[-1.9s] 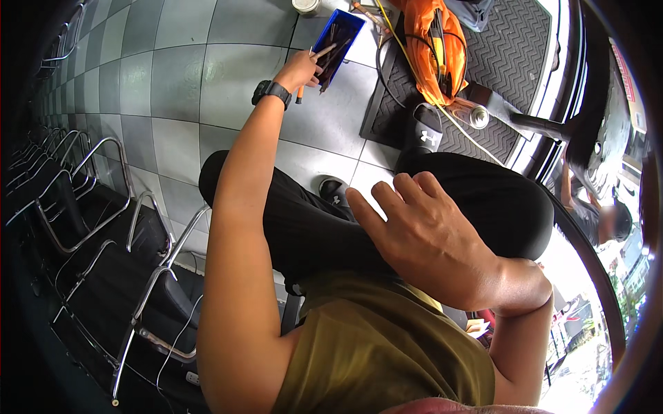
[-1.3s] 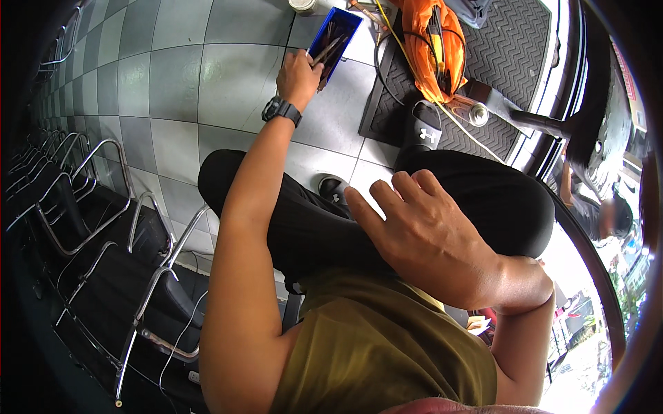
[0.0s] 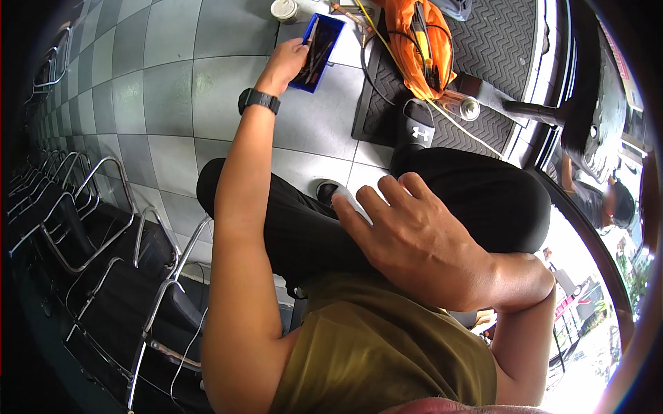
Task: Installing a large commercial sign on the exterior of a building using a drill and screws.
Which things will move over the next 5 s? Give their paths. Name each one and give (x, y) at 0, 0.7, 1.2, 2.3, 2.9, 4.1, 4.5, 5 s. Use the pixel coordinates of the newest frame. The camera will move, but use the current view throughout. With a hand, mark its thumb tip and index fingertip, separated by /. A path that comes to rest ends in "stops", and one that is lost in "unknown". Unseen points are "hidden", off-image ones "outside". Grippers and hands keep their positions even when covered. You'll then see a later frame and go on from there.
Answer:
left hand: (310, 45)/(307, 40) (238, 13)/(320, 2) (160, 298)/(182, 261) (231, 401)/(229, 366) (155, 325)/(167, 299) (50, 163)/(63, 155) (52, 81)/(65, 74) (83, 38)/(88, 24)
right hand: (383, 233)/(355, 195) (316, 154)/(303, 87) (441, 279)/(444, 242) (557, 314)/(546, 307) (519, 341)/(510, 330) outside/(324, 9) unknown

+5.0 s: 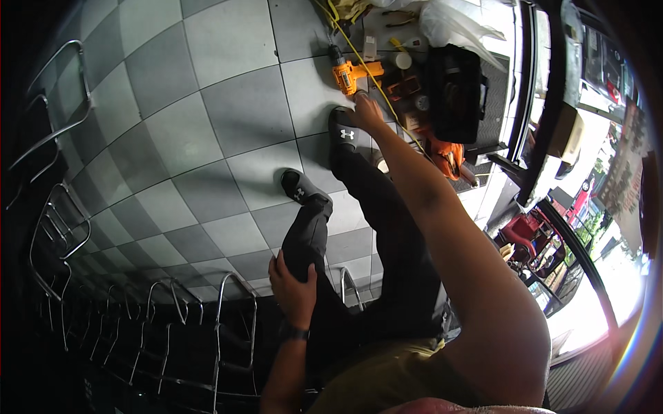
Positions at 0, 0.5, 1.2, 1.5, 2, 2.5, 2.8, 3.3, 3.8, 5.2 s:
orange cordless drill: (349, 73) (348, 71) (346, 231) (448, 356) (461, 401) (459, 367) (456, 363) (462, 345) (447, 324) (506, 291)
left hand: (310, 268)/(280, 254) (307, 258)/(281, 240) (305, 269)/(287, 255) (417, 353)/(409, 317) (448, 404)/(440, 388) (438, 332)/(433, 317) (371, 302)/(362, 296) (481, 287)/(477, 279) (517, 255)/(511, 252) (543, 237)/(539, 234)
right hand: (342, 113)/(352, 103) (325, 79)/(338, 64) (320, 207)/(333, 178) (435, 332)/(442, 297) (421, 387)/(456, 367) (445, 361)/(450, 355) (444, 354)/(444, 353) (448, 340)/(446, 339) (436, 320)/(431, 319) (497, 287)/(493, 286)

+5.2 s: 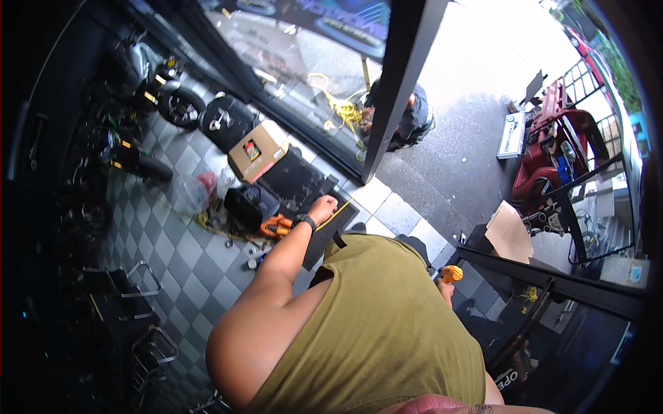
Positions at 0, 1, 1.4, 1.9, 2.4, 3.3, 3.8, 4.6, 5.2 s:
orange cordless drill: (451, 274) (486, 243) (485, 238) (489, 218) (481, 194) (382, 222) (255, 295) (217, 274) (227, 252)
left hand: (336, 201)/(336, 203) (403, 188)/(399, 188) (391, 187)/(389, 190) (393, 190)/(391, 193) (371, 250)/(371, 252) (300, 311)/(304, 306) (241, 321)/(251, 313) (213, 271)/(213, 272) (219, 240)/(220, 240)
right hand: (437, 279)/(440, 282) (476, 248)/(478, 251) (478, 247)/(481, 249) (484, 229)/(486, 228) (481, 209)/(483, 209) (390, 233)/(389, 223) (264, 291)/(253, 286) (267, 267)/(268, 266) (273, 259)/(274, 257)

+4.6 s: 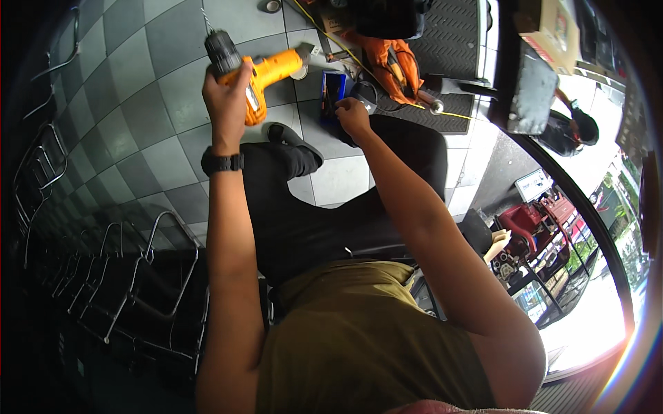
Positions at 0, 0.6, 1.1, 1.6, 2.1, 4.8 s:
orange cordless drill: (249, 78) (296, 31) (292, 28) (287, 25) (262, 18) (276, 239)
left hand: (247, 64)/(238, 64) outside outside outside outside (276, 221)/(268, 206)
right hand: (337, 108)/(337, 104) (327, 86)/(330, 82) (323, 91)/(326, 86) (325, 68)/(326, 63) (324, 54)/(322, 46) (428, 272)/(447, 263)

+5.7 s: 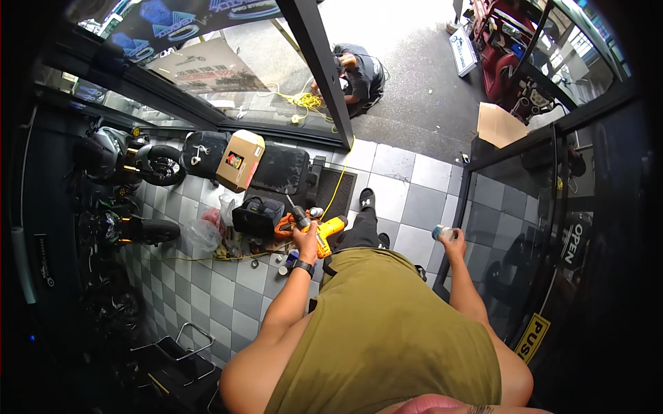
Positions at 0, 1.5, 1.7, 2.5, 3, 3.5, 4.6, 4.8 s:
orange cordless drill: (319, 232) (391, 73) (389, 71) (384, 21) outside outside outside outside
small white and blue bottle: (443, 233) (481, 124) (479, 129) (458, 53) hidden hidden hidden outside
left hand: (314, 221)/(308, 221) (393, 70)/(382, 73) (390, 66)/(380, 67) (386, 19)/(378, 21) outside outside outside outside
right hand: (441, 237)/(454, 229) (480, 129)/(488, 128) (474, 132)/(483, 132) (454, 55)/(460, 54) (430, 27)/(434, 25) (389, 0)/outside outside outside

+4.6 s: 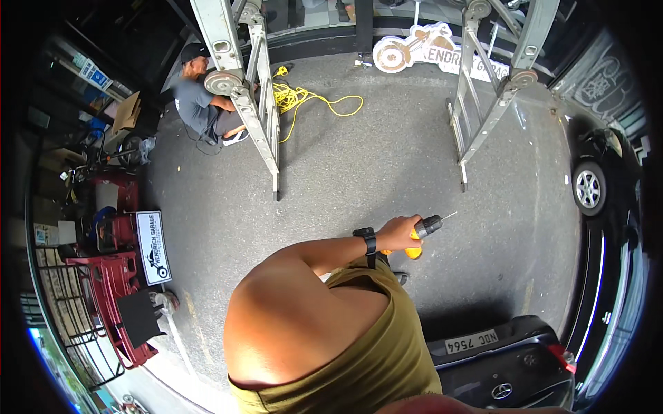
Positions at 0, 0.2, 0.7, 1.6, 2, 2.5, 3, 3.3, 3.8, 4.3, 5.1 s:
orange cordless drill: (414, 235) (434, 223) (509, 193) (556, 127) (540, 94) (537, 63) (525, 60) (513, 68) (497, 75) stops
small white and blue bottle: hidden (469, 313) (512, 262) (565, 181) (563, 159) (556, 115) (536, 90) (522, 87) (509, 84) (511, 89) hidden
left hand: (418, 244)/(416, 227) (442, 229)/(433, 215) (514, 198)/(506, 185) (560, 130)/(550, 122) (544, 96)/(534, 91) (540, 64)/(532, 59) (527, 60)/(520, 59) (514, 68)/(509, 66) (501, 77)/(495, 73) stops
right hand: (413, 338)/(422, 341) (469, 313)/(479, 315) (513, 262)/(520, 263) (565, 183)/(569, 182) (562, 159)/(564, 155) (556, 116)/(559, 114) (537, 92)/(538, 89) (521, 88)/(524, 87) (510, 85)/(511, 81) (511, 90)/(512, 86) (506, 86)/(505, 84)

